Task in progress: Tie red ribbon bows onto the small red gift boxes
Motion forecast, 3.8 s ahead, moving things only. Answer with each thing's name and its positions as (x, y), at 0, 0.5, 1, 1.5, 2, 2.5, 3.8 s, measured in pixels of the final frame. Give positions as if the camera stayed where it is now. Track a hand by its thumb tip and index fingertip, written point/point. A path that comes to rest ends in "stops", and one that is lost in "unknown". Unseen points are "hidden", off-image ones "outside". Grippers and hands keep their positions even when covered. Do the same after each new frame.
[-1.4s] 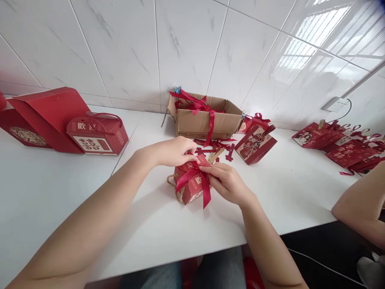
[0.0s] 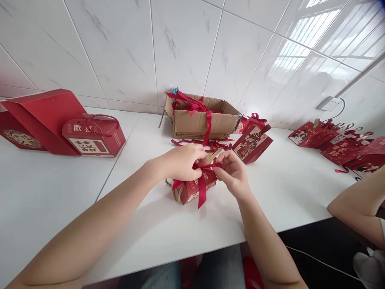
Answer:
small red gift box with ribbon bow: (194, 183) (194, 183) (196, 181) (195, 182) (195, 182) (196, 179) (204, 185)
left hand: (197, 172)/(198, 170) (195, 176)/(194, 172) (191, 147)/(183, 148) (190, 180)/(172, 182) (184, 184)/(171, 185) (181, 179)/(162, 182) (186, 193)/(178, 186)
right hand: (214, 169)/(219, 163) (218, 172)/(222, 164) (226, 151)/(219, 153) (201, 170)/(203, 168) (200, 170)/(200, 171) (224, 151)/(219, 145) (198, 209)/(223, 184)

